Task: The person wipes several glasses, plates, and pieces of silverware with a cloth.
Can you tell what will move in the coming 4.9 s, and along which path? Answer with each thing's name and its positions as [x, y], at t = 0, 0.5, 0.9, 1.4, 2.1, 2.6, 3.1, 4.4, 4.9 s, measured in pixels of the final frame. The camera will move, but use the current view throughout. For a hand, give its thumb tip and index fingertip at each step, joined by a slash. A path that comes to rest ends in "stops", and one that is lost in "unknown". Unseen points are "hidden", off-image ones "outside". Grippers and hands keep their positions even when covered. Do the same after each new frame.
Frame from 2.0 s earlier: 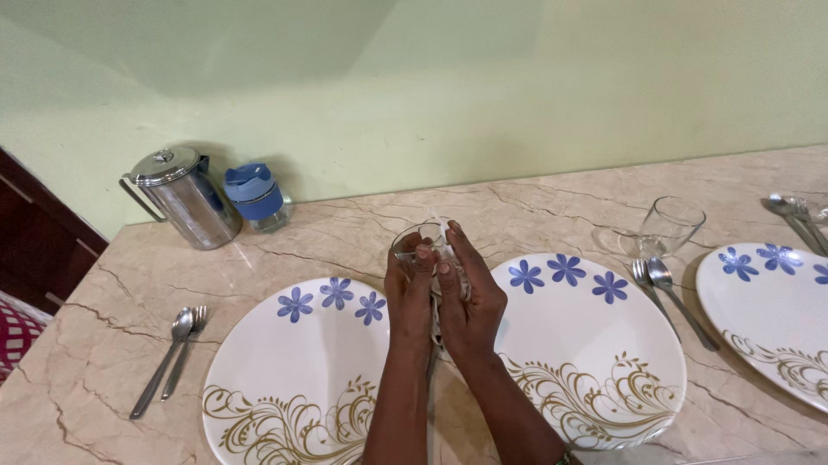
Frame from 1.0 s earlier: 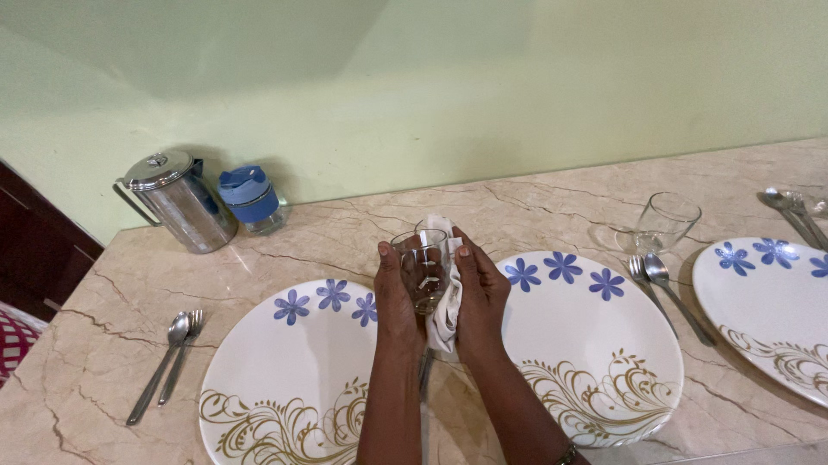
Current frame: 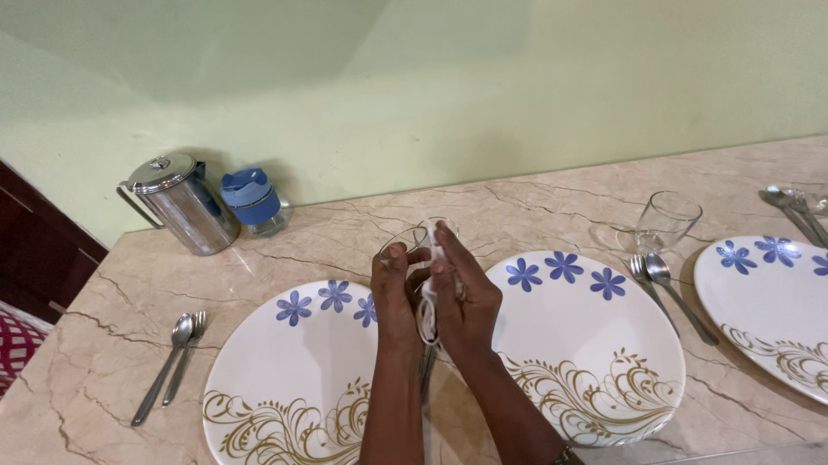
white cloth: [430, 287] [418, 240] [442, 304] [446, 296] [442, 295] [437, 295] [421, 273] [441, 297] [435, 287]
small clear drinking glass: [411, 269] [417, 270] [420, 281] [432, 272] [423, 275] [416, 274] [401, 274] [415, 271] [411, 272]
left hand: [392, 251]/[405, 247] [393, 245]/[415, 242] [381, 251]/[406, 240] [416, 247]/[423, 249] [380, 245]/[427, 252] [374, 245]/[421, 251] [362, 254]/[400, 250] [381, 249]/[419, 243] [375, 251]/[422, 247]
right hand: [439, 265]/[444, 232] [425, 272]/[426, 240] [460, 255]/[446, 242] [467, 254]/[463, 235] [458, 257]/[458, 234] [453, 263]/[454, 237] [419, 281]/[421, 249] [457, 253]/[448, 236] [448, 262]/[446, 234]

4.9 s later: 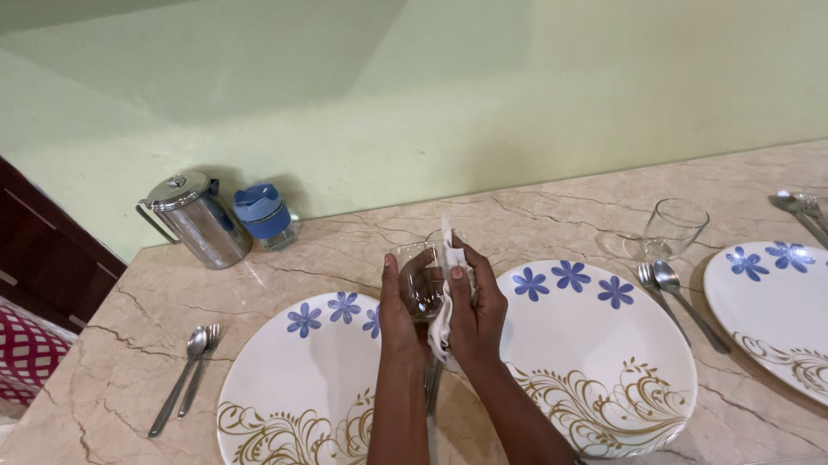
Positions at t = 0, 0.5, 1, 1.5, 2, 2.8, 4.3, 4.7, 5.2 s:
white cloth: [445, 294] [444, 303] [449, 301] [458, 301] [453, 306] [442, 319] [461, 312] [460, 312] [428, 348]
small clear drinking glass: [422, 280] [405, 275] [404, 282] [405, 282] [404, 281] [400, 282] [431, 298] [420, 299] [391, 283]
left hand: [386, 261]/[432, 256] [354, 265]/[397, 260] [365, 263]/[398, 277] [365, 267]/[396, 271] [367, 263]/[401, 276] [375, 262]/[405, 275] [400, 262]/[444, 264] [384, 268]/[400, 261] [353, 263]/[370, 249]
right hand: [456, 270]/[455, 243] [427, 291]/[432, 274] [432, 289]/[442, 269] [441, 286]/[449, 273] [439, 293]/[443, 279] [428, 313]/[427, 299] [483, 270]/[474, 250] [426, 307]/[446, 283] [399, 331]/[397, 286]

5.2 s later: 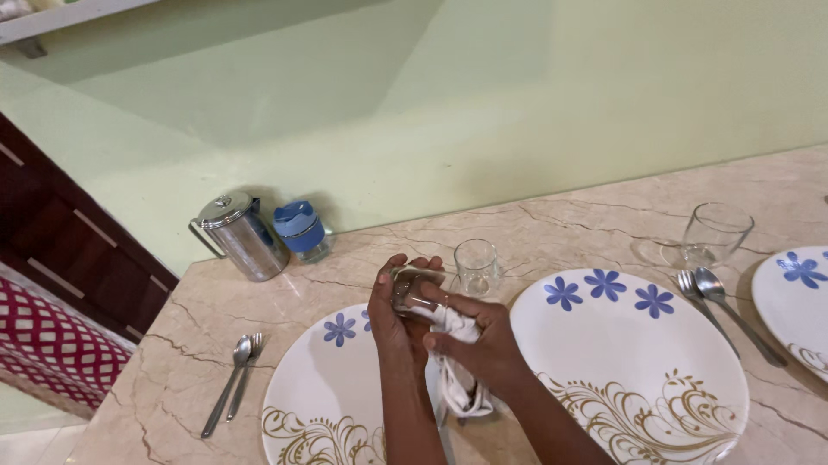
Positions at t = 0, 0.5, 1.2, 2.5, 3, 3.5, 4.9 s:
white cloth: [458, 355] [454, 363] [464, 312] [458, 317] [428, 312] [444, 305] [440, 308]
left hand: [386, 272]/[402, 259] [399, 273]/[414, 254] [396, 272]/[420, 264] [412, 274]/[408, 253] [384, 272]/[410, 260] [416, 282]/[408, 246] [403, 268]/[440, 278]
right hand: [430, 338]/[428, 294] [436, 345]/[422, 293] [444, 305]/[467, 291] [465, 300]/[455, 288] [438, 350]/[419, 298] [445, 340]/[444, 286] [433, 345]/[442, 287]

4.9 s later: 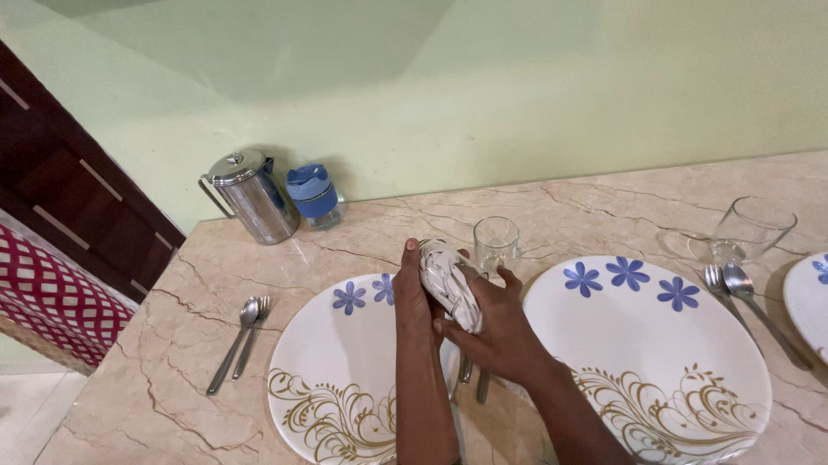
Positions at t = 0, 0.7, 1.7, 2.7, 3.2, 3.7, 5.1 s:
white cloth: [450, 287] [533, 254] [504, 251] [493, 237] [499, 249] [503, 257] [507, 262]
small clear drinking glass: [444, 271] [477, 292] [473, 271] [472, 268] [475, 275] [483, 282] [488, 291]
left hand: [412, 244]/[448, 257] [471, 264]/[481, 237] [434, 249]/[464, 238] [448, 250]/[445, 232] [488, 268]/[478, 240] [468, 266]/[465, 233] [491, 292]/[501, 262]
right hand: [440, 324]/[454, 265] [532, 258]/[543, 237] [512, 261]/[512, 236] [493, 264]/[497, 235] [515, 258]/[515, 232] [521, 254]/[507, 236] [526, 255]/[510, 237]

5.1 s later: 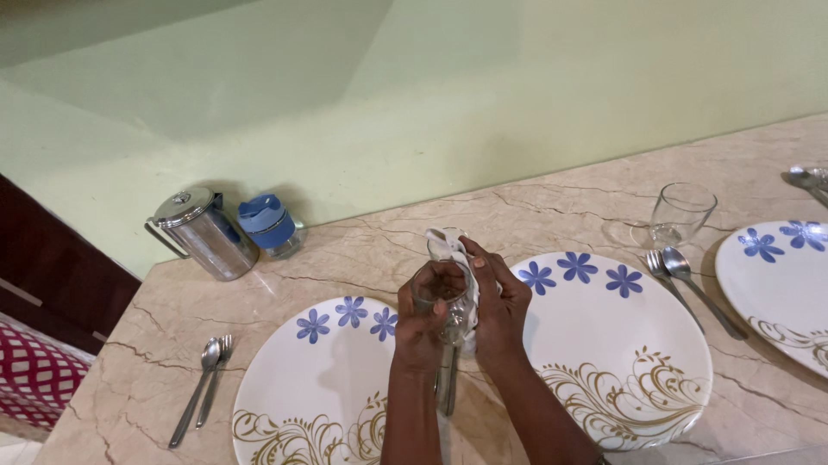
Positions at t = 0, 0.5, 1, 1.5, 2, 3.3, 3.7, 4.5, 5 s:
white cloth: [461, 269] [481, 279] [480, 281] [482, 278] [502, 267] [389, 255] [429, 262] [488, 298] [490, 302]
small clear drinking glass: [444, 300] [336, 271] [234, 291] [238, 310] [229, 313] stops
small clear drinking glass: [434, 252] [434, 252] [434, 252] [434, 252] [434, 252] hidden [414, 267] [442, 301] [458, 317]
left hand: [444, 301]/[456, 269] [320, 238]/[335, 237] [262, 275]/[219, 282] [260, 294]/[218, 310] [342, 258]/[310, 236] [414, 264]/[421, 279] [416, 272]/[427, 278] [430, 280]/[451, 292] [409, 266]/[434, 287]
right hand: [477, 260]/[461, 244] [502, 258]/[491, 240] [509, 260]/[491, 242] [510, 255]/[494, 238] [534, 255]/[517, 232] [408, 267]/[414, 237] [441, 241]/[442, 242] [462, 317]/[446, 275] [466, 295]/[451, 270]

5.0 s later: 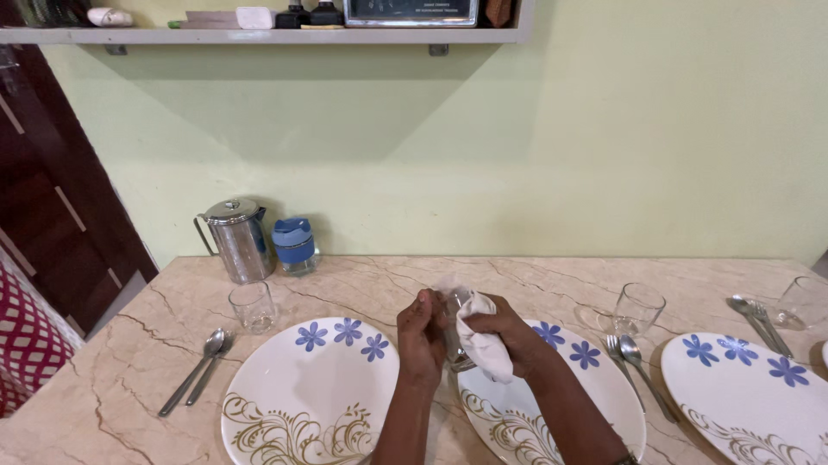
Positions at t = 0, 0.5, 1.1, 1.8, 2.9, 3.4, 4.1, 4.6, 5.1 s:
white cloth: [481, 333] [476, 313] [528, 278] [446, 357] [451, 360] [457, 372] [455, 375] [447, 373] [443, 334]
small clear drinking glass: [459, 332] [451, 330] [466, 335] [440, 325] [440, 325] [441, 332] [446, 336] [441, 335] [441, 341]
left hand: [424, 292]/[439, 313] [449, 316]/[435, 299] [462, 350]/[467, 308] [422, 307]/[442, 308] [415, 309]/[440, 291] [412, 312]/[439, 291] [426, 317]/[443, 297] [417, 308]/[433, 298] [410, 307]/[431, 302]
right hand: [465, 322]/[454, 304] [481, 296]/[472, 291] [536, 268]/[559, 255] [432, 354]/[441, 346] [441, 362]/[440, 346] [447, 360]/[447, 348] [444, 380]/[443, 351] [453, 401]/[449, 358] [461, 364]/[467, 340]

